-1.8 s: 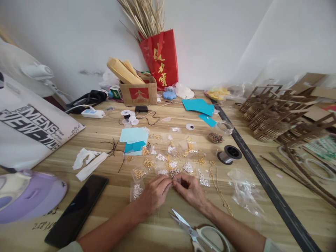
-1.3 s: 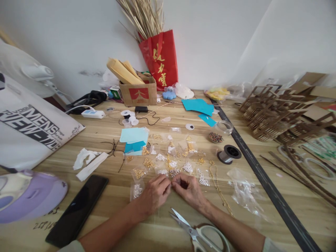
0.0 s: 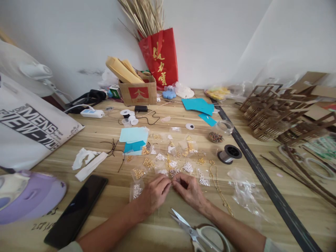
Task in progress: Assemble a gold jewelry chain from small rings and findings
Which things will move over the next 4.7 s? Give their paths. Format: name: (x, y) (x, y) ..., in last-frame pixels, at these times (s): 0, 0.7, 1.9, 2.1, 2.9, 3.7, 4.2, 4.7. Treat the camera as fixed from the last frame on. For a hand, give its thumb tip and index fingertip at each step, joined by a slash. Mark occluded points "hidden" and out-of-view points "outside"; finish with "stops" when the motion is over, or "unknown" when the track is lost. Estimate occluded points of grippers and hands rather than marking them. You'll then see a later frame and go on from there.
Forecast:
left hand: (169, 183)/(172, 187) (164, 182)/(165, 188) (169, 177)/(168, 181) (170, 178)/(171, 177) (168, 182)/(172, 179) (170, 180)/(171, 183) (169, 179)/(168, 184) (169, 178)/(168, 183)

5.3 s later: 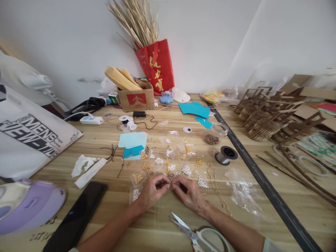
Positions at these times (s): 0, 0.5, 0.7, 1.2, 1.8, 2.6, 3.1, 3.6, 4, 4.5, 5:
scissors with pale handles: (196, 237) (196, 237) (196, 237) (196, 237) (196, 237) (196, 237) (196, 230) (196, 225) (192, 205) (185, 196) (184, 195)
thin gold chain: (171, 183) (171, 184) (171, 184) (170, 184) (171, 182) (176, 195) (175, 194) (175, 193) (176, 191) (171, 189) hidden
left hand: (169, 186)/(170, 187) (167, 187)/(169, 190) (166, 187)/(168, 189) (166, 188)/(168, 190) (169, 185)/(172, 184) (168, 184)/(166, 182) (166, 182)/(165, 181) (165, 180)/(165, 179) (164, 180)/(166, 179) (165, 182)/(168, 182) (167, 185)/(170, 187)
right hand: (173, 186)/(173, 189) (173, 187)/(173, 192) (173, 187)/(173, 192) (173, 186)/(174, 192) (175, 183)/(174, 186) (199, 220)/(189, 218) unknown

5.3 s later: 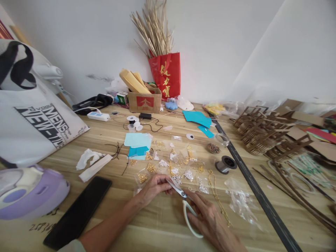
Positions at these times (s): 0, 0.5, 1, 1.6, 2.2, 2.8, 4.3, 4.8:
scissors with pale handles: (186, 199) (186, 200) (191, 204) (189, 232) stops
thin gold chain: hidden hidden hidden (182, 193) (180, 188) (179, 189) (176, 193) (174, 194)
left hand: (174, 186)/(176, 189) (175, 186)/(175, 190) (174, 186)/(174, 185) (175, 185)/(173, 183) (170, 181)/(170, 178) (172, 187)/(170, 184) (161, 200)/(163, 199) (161, 199)/(162, 198)
right hand: (188, 210)/(181, 192) (189, 209)/(180, 193) (194, 214)/(185, 196) (196, 235)/(191, 231) (200, 196)/(191, 192) (192, 192)/(188, 192) (212, 176)/(206, 169) (190, 189)/(185, 191)

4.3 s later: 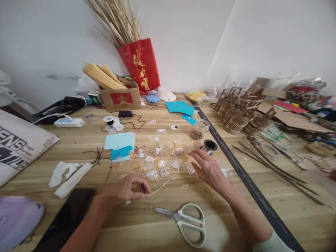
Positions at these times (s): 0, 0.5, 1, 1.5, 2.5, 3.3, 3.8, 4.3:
thin gold chain: (162, 186) (160, 187) (165, 180) (164, 182) (161, 187) (173, 180) (175, 176) (173, 173)
left hand: (147, 197)/(150, 195) (147, 196)/(148, 194) (143, 187)/(146, 187) (141, 189)/(143, 192) (138, 203)/(138, 206) (164, 180)/(164, 185) (172, 181)/(171, 184) (169, 176)/(168, 181)
right hand: (194, 162)/(188, 156) (176, 178)/(172, 181) (185, 174)/(185, 179) (186, 176)/(186, 181) (180, 179)/(181, 182) (183, 178)/(182, 181) (182, 178)/(180, 180) (181, 173)/(178, 174)

